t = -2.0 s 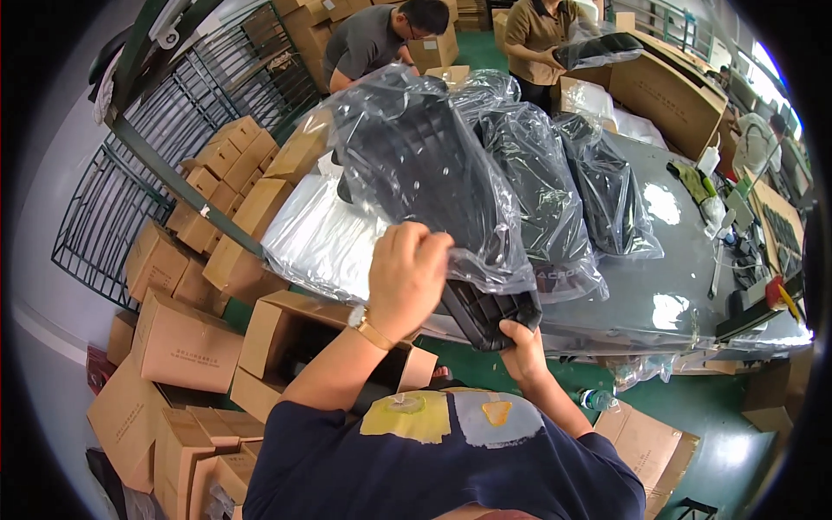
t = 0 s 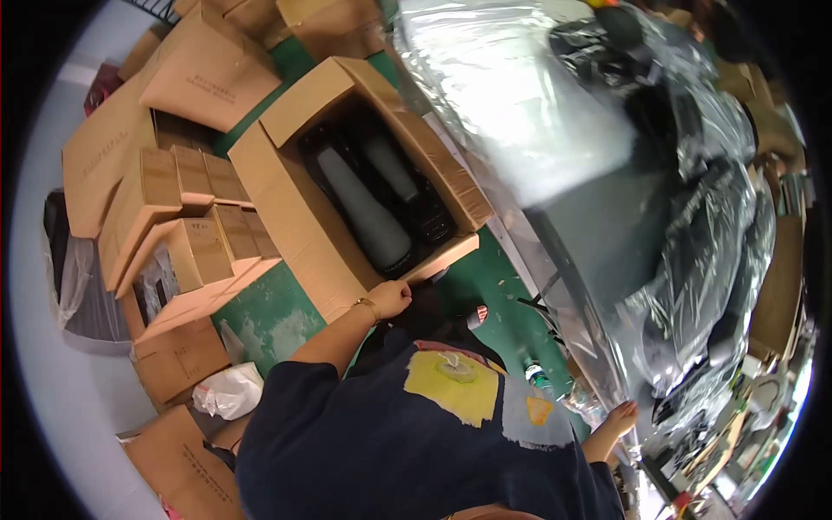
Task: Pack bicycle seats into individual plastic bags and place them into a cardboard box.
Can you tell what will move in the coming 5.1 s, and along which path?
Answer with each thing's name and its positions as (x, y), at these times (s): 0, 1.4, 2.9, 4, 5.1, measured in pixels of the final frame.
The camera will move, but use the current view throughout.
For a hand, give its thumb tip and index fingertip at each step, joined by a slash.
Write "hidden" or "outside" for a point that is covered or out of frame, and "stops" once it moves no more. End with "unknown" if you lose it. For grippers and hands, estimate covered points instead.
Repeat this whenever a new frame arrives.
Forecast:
black bicycle seat: (364, 208) (355, 193) (449, 279) (607, 203) (722, 314)
left hand: (408, 302)/(406, 298) (355, 224)/(384, 220) unknown
right hand: (642, 394)/(645, 391) (389, 250)/(406, 229) (541, 288)/(516, 264) (660, 207)/(660, 183) (678, 392)/(678, 361)

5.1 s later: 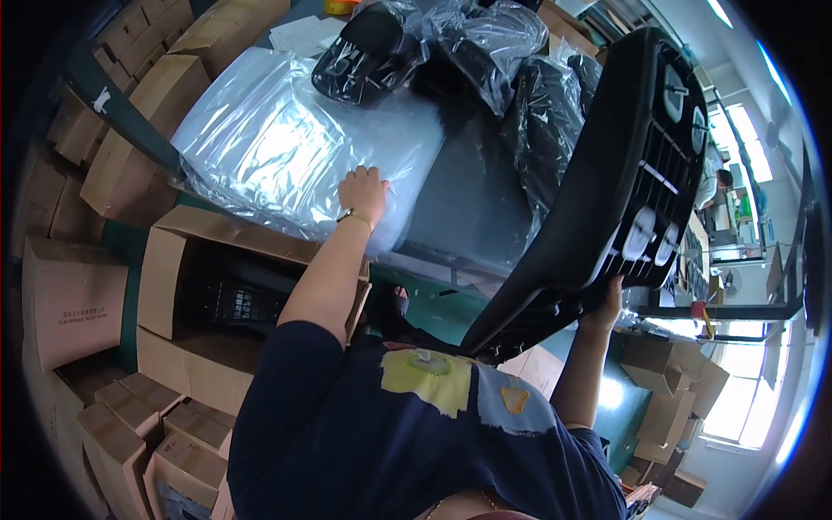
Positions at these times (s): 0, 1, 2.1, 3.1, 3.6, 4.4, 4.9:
black bicycle seat: (611, 201) (413, 216) (413, 209) (413, 209) (359, 179) (347, 201) (357, 215)
clear plastic bag: (312, 149) (263, 147) (257, 151) (272, 127) (260, 117) (315, 136) (396, 227)
left hand: (384, 183)/(372, 179) (217, 111)/(220, 124) (312, 198)/(302, 203) (305, 171)/(298, 173) (287, 180)/(264, 167) (309, 205)/(316, 187) (440, 361)/(464, 333)
right hand: (621, 278)/(602, 255) (472, 223)/(464, 222) (318, 182)/(294, 163) (364, 119)/(368, 119) (327, 80)/(337, 85) (428, 302)/(419, 278) (432, 308)/(428, 267)

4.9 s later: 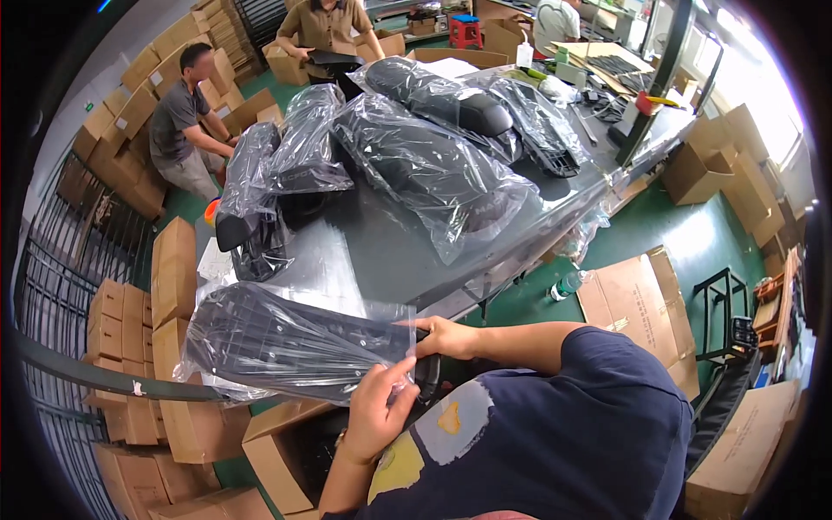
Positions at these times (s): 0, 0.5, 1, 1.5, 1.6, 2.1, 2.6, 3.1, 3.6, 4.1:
black bicycle seat: (306, 344) (410, 297) (438, 249) (568, 126) (548, 127) stops
clear plastic bag: (296, 342) (350, 313) (404, 259) (572, 120) (551, 121) (544, 122) stops
left hand: (411, 390)/(404, 361) (338, 363)/(295, 350) (300, 335)/(272, 314) (570, 142)/(544, 134) (577, 182)/(561, 173) (449, 401)/(450, 402) (442, 431)/(447, 431) (404, 438)/(406, 444) (377, 442)/(389, 440) (387, 429)/(400, 420)
right hand: (410, 354)/(390, 330) (534, 225)/(470, 233) (585, 254)/(539, 249) (625, 206)/(606, 201) (613, 180)/(596, 177) (580, 180)/(570, 187) (385, 342)/(380, 343) (359, 315)/(359, 314) (357, 320)/(362, 316) (385, 397)/(365, 382)

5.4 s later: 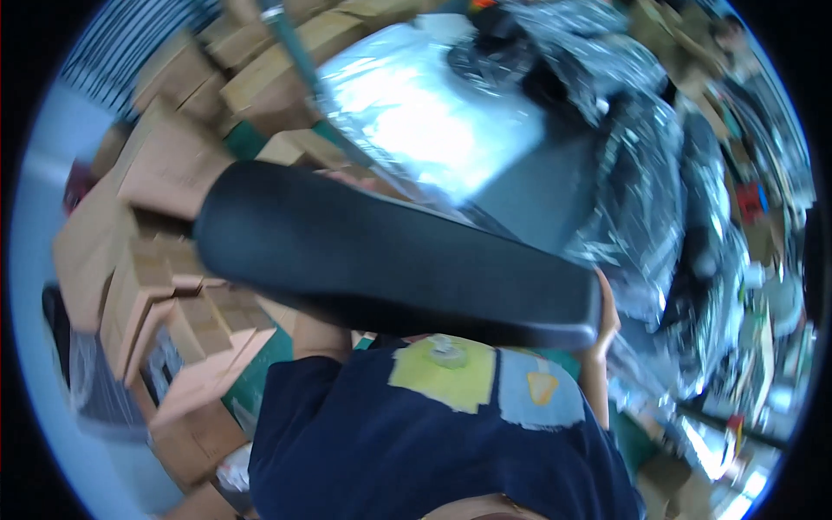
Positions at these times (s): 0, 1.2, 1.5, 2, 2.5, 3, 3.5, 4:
black bicycle seat: (397, 260) (465, 245) (502, 239) (492, 286) (509, 294) (537, 268) (525, 255) (507, 228)
clear plastic bag: hidden hidden hidden hidden hidden hidden (431, 106) (413, 101)
left hand: (333, 196)/(324, 173) (401, 234)/(421, 222) (457, 255)/(477, 224) (439, 285)/(458, 249) (451, 279)/(481, 240) (492, 199)/(497, 199) (462, 152)/(456, 154) (463, 150)/(462, 154)
right hand: (590, 298)/(599, 271) (565, 350)/(569, 310) (531, 315)/(535, 283) (508, 318)/(515, 300) (506, 327)/(516, 309) (574, 326)/(572, 315) (557, 315)/(557, 316) (553, 282)/(553, 281)

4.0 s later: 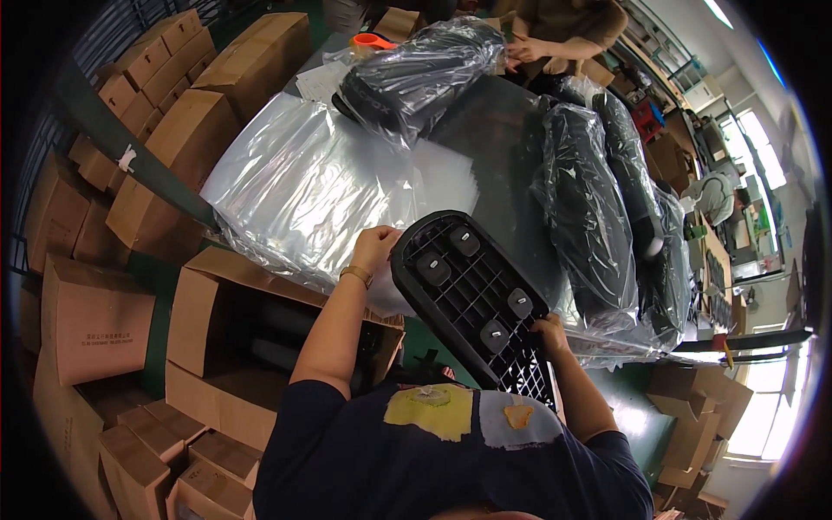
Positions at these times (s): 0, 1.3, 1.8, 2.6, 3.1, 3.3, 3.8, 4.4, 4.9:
black bicycle seat: (474, 302) (430, 258) (430, 258) (430, 258) (427, 259) (432, 260) (427, 276) (409, 281) (436, 341)
clear plastic bag: (325, 195) (292, 185) (293, 191) (293, 168) (321, 174) (337, 175) (362, 189) (359, 211) (517, 378)
left hand: (399, 234)/(398, 237) (301, 206)/(304, 219) (271, 278)/(269, 282) (335, 210)/(327, 220) (347, 237)/(332, 230) (347, 238)/(319, 226) (351, 247)/(353, 239) (421, 268)/(422, 252) (587, 407)/(585, 391)
right hand: (532, 329)/(531, 328) (401, 222)/(395, 159) (371, 145)/(369, 144) (374, 161)/(372, 159) (428, 187)/(424, 190) (482, 232)/(478, 236) (528, 364)/(521, 354) (515, 372)/(521, 342) (534, 384)/(534, 365)

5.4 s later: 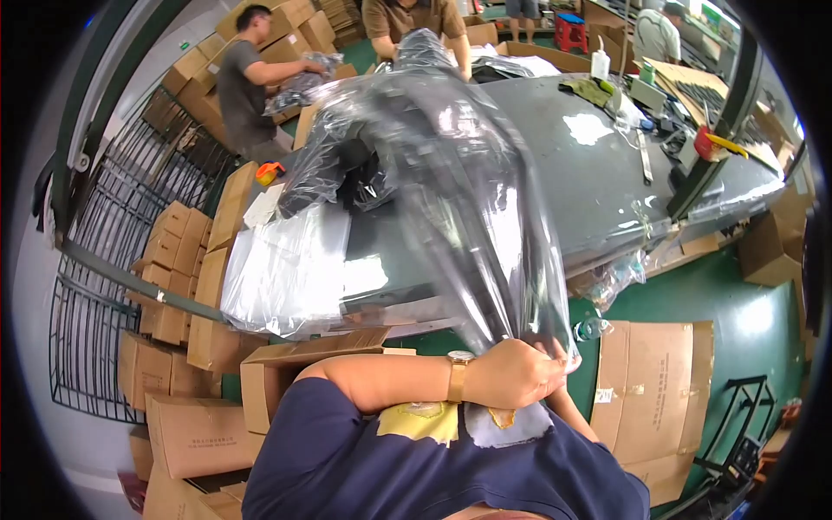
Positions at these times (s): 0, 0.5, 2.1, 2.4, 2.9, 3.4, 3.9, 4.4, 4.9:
black bicycle seat: (468, 214) (548, 211) hidden hidden hidden hidden hidden hidden hidden
clear plastic bag: (468, 214) (543, 200) hidden hidden hidden hidden hidden hidden hidden
black bicycle seat: hidden hidden (348, 382) (300, 382) (322, 428) (350, 428) (303, 371) (342, 331) (430, 355)
left hand: (556, 383)/(570, 366) (513, 353)/(521, 339) (361, 384)/(378, 387) (299, 390)/(309, 385) (339, 449)/(346, 446) (404, 447)/(390, 457) (307, 427)/(308, 424) (342, 378)/(330, 356) (399, 385)/(376, 361)
right hand: (534, 348)/(536, 341) (573, 288)/(576, 285) (368, 267)/(375, 258) (359, 282)/(367, 282) (346, 292)/(354, 291) (357, 421)/(354, 401) (343, 349)/(326, 346) (430, 322)/(408, 308) (445, 333)/(430, 317)

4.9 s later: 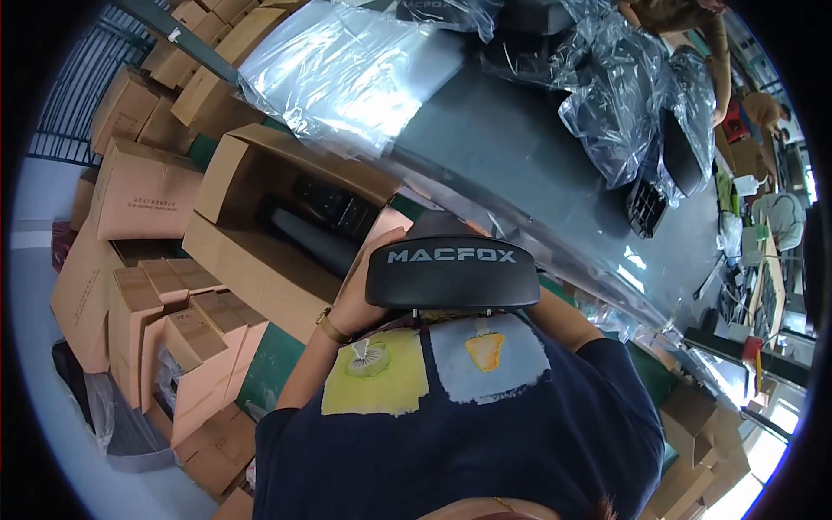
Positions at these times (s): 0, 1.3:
black bicycle seat: (451, 266) (296, 271)
left hand: (406, 283)/(399, 240) (263, 311)/(239, 297)
right hand: (474, 251)/(469, 222) (281, 201)/(279, 217)

